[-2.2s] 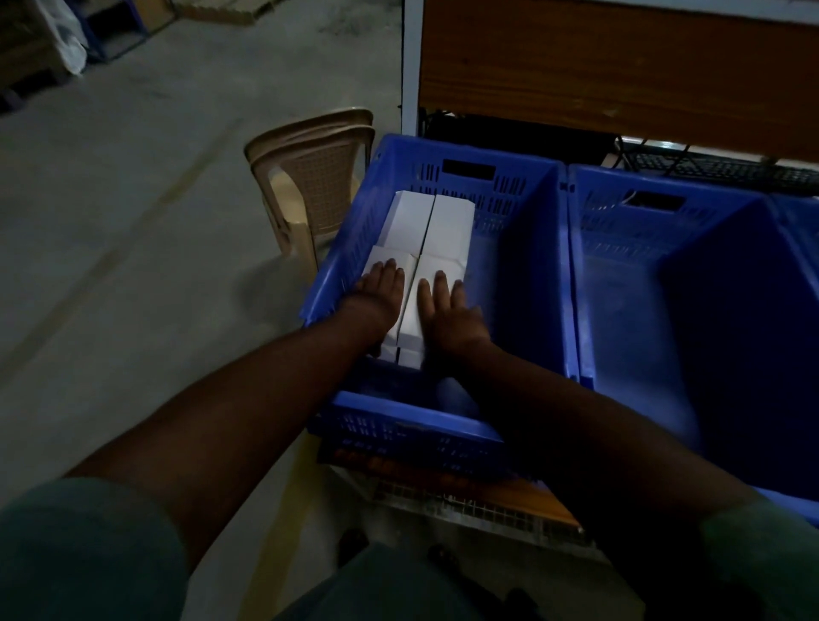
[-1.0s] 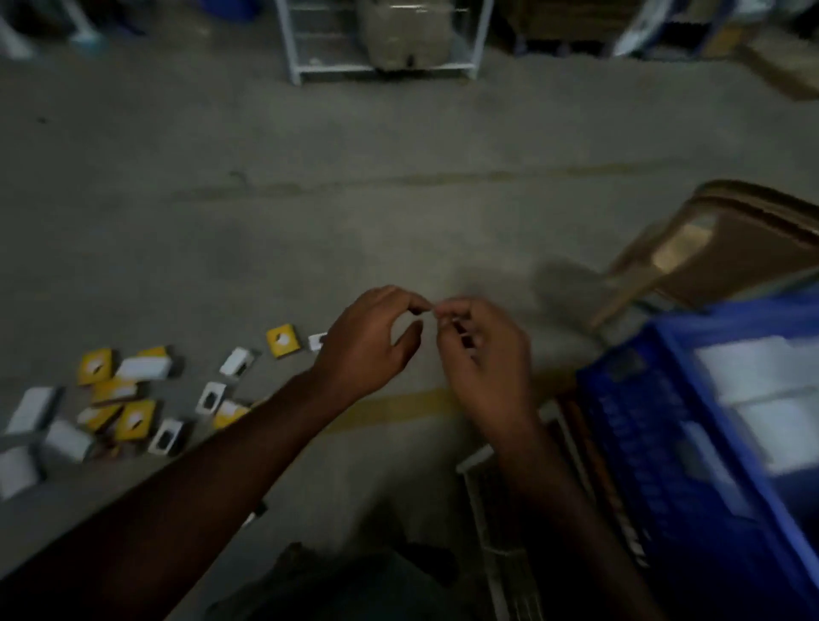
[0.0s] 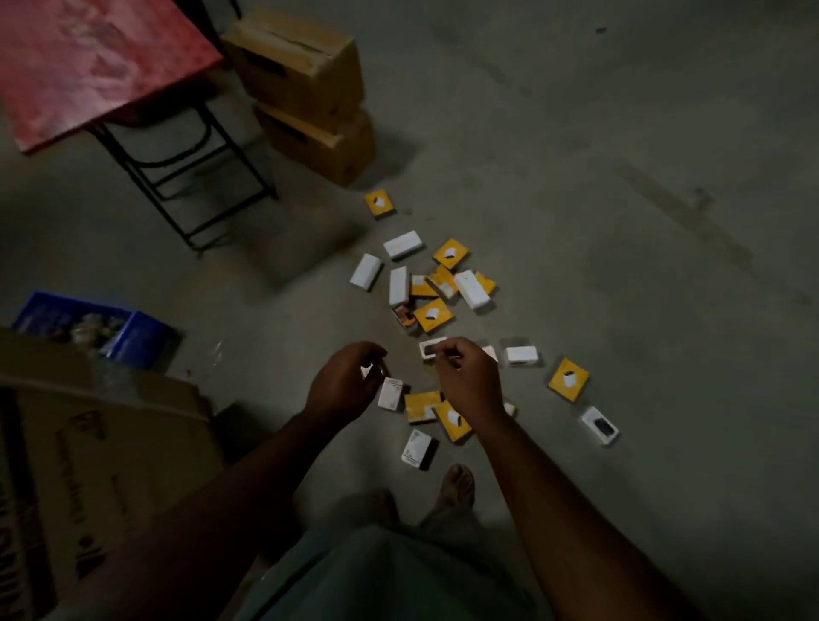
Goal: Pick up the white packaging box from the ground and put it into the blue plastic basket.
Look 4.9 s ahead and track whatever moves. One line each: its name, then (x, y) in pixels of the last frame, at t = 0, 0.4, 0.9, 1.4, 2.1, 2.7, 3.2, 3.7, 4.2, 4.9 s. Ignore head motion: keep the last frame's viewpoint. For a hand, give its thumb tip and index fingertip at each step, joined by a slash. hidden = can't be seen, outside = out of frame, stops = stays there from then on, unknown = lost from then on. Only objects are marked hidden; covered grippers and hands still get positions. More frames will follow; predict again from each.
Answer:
long white packaging box: (366, 270) (366, 270) (366, 270) (366, 270) (366, 270) (371, 273) (373, 242) (381, 178) (337, 252) outside
long white packaging box: (399, 286) (399, 286) (399, 286) (399, 286) (399, 286) (396, 283) (390, 268) (381, 225) (314, 316) outside
left hand: (377, 370)/(383, 356) (345, 303)/(351, 293) (257, 225)/(265, 222) (310, 181)/(313, 182) (378, 261)/(370, 256) (377, 278)/(359, 272) (374, 247)/(374, 246) (369, 183)/(388, 188) (318, 248)/(365, 275) outside
right hand: (441, 354)/(435, 352) (390, 295)/(386, 294) (311, 222)/(308, 223) (350, 193)/(349, 194) (388, 265)/(401, 269) (385, 282)/(405, 289) (382, 254)/(395, 271) (382, 226)/(379, 218) (315, 288)/(330, 334) outside

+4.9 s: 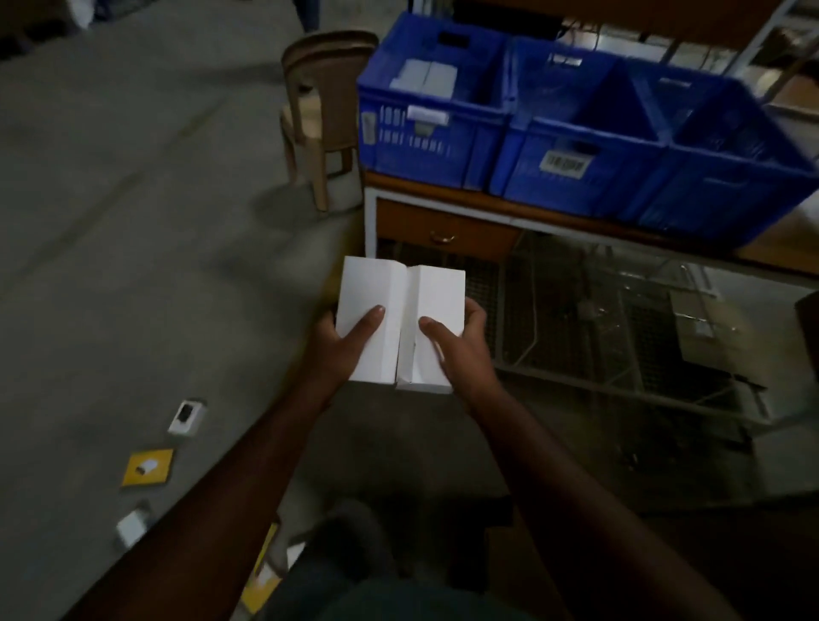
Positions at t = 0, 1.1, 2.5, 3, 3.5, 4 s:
long white packaging box: (372, 319) (440, 41) (437, 70) (449, 55) (457, 129) (452, 120)
long white packaging box: (433, 327) (475, 84) (464, 94) stops
left hand: (383, 308)/(361, 304) (448, 25)/(433, 42) (438, 56)/(428, 75) (446, 41)/(444, 55) (447, 101)/(446, 86) (444, 107)/(444, 92)
right hand: (421, 323)/(457, 297) (468, 72)/(497, 65) (462, 106)/(463, 100) (468, 54)/(469, 60) (461, 117)/(479, 119) (454, 123)/(464, 115)

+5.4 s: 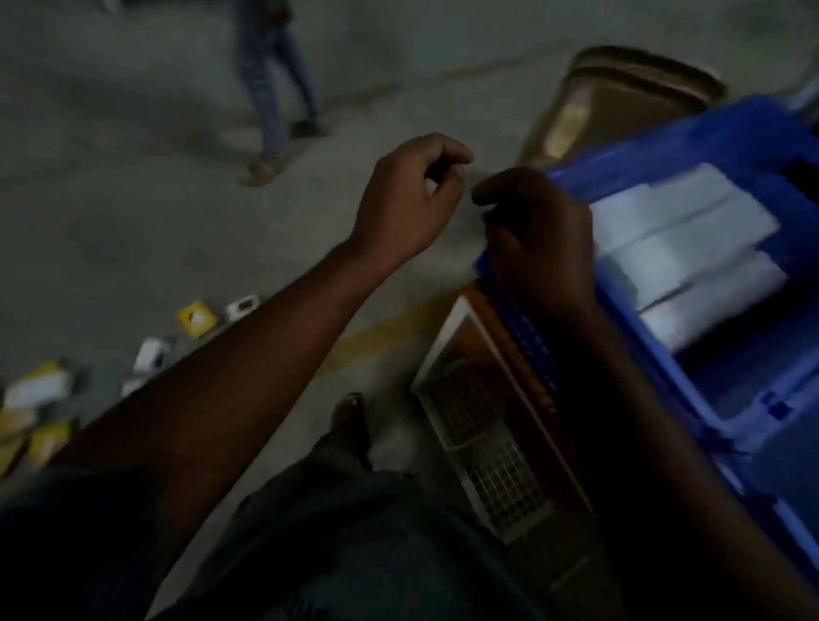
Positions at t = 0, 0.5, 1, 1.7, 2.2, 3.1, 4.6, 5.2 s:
long white packaging box: (38, 389) (38, 389) (38, 389) (38, 389) (38, 389) (38, 389) outside outside
left hand: (455, 167)/(465, 161) outside outside outside outside outside outside outside
right hand: (505, 219)/(485, 195) (7, 472)/outside outside outside outside outside outside outside

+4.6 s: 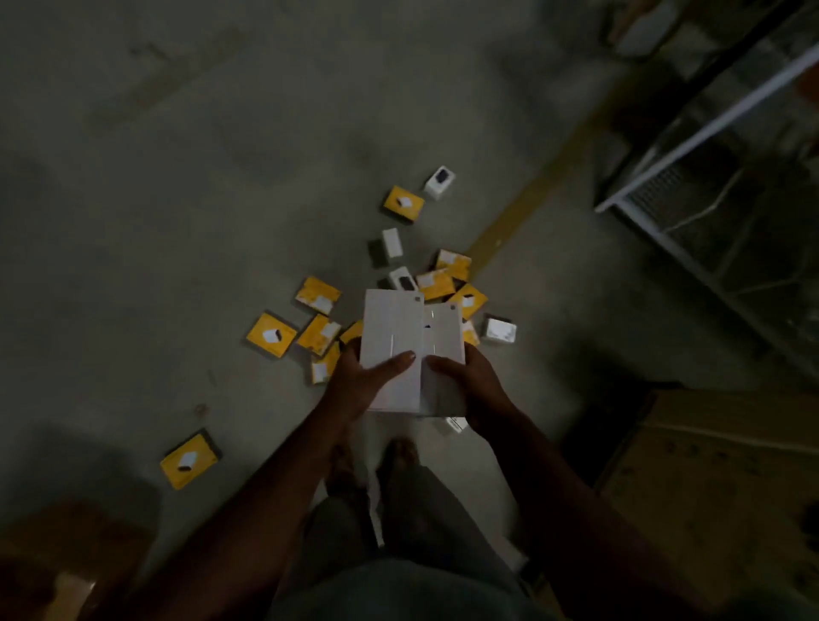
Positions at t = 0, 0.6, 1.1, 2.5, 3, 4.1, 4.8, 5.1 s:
long white packaging box: (392, 350) (747, 354) outside outside outside outside outside outside
long white packaging box: (443, 357) (783, 382) outside outside outside outside stops
left hand: (416, 359)/(390, 343) (801, 366)/(713, 339) outside outside outside outside outside outside
right hand: (427, 358)/(436, 343) outside/(774, 372) outside outside outside outside outside outside

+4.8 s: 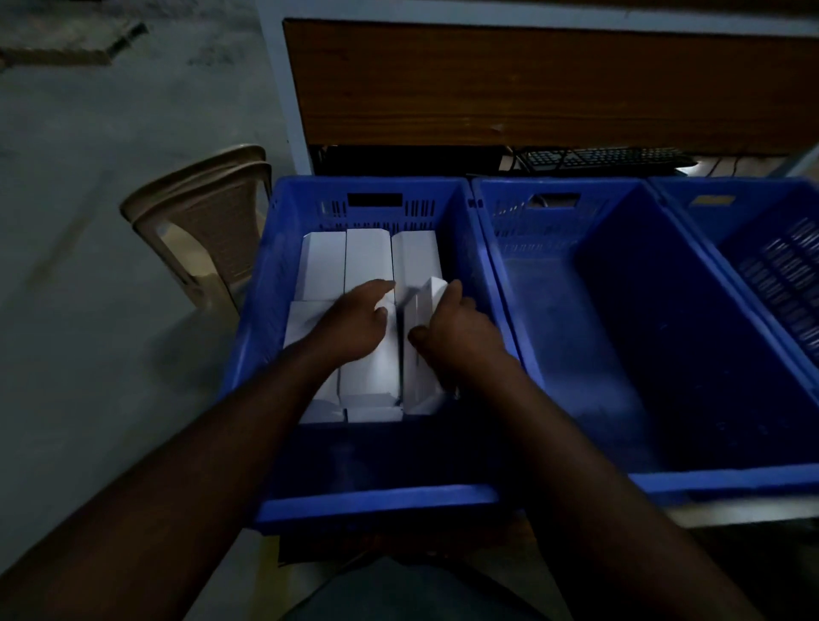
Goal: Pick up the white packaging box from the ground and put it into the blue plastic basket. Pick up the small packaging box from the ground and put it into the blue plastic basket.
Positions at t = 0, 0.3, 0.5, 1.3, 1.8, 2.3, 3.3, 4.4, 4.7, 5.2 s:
long white packaging box: (424, 343) (407, 333) (407, 320) (416, 345) (420, 347) (430, 357) stops
left hand: (384, 303)/(389, 283) (412, 253)/(417, 283) (398, 277)/(396, 277) (392, 330)/(385, 295) (402, 334)/(386, 298) (393, 328)/(380, 307) outside unknown
right hand: (415, 324)/(460, 282) (394, 300)/(415, 300) (409, 308)/(426, 275) (398, 384)/(432, 316) (428, 360)/(425, 320) (402, 383)/(417, 299) outside unknown

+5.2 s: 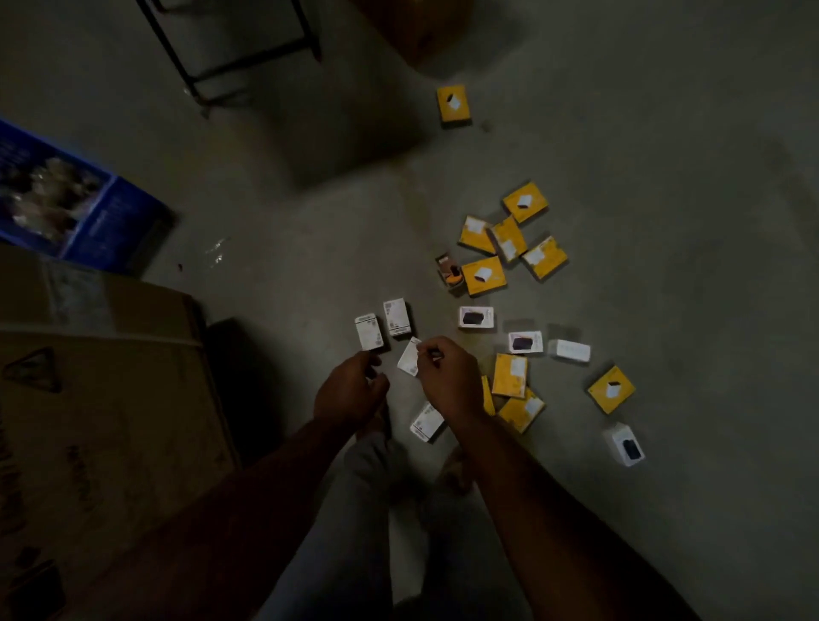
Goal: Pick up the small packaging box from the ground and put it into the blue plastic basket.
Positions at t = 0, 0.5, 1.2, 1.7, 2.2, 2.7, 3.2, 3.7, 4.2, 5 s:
small white printed box: (369, 332) (369, 332) (374, 328) (490, 344) outside hidden hidden hidden hidden hidden
small white printed box: (397, 316) (397, 316) (409, 317) (541, 358) outside hidden hidden hidden hidden hidden
left hand: (386, 373)/(381, 361) (390, 348)/(378, 341) (392, 338)/(366, 330) (506, 376)/(501, 345) outside unknown
right hand: (424, 351)/(418, 350) (403, 332)/(407, 328) (397, 329)/(421, 313) (534, 373)/(566, 343) outside unknown

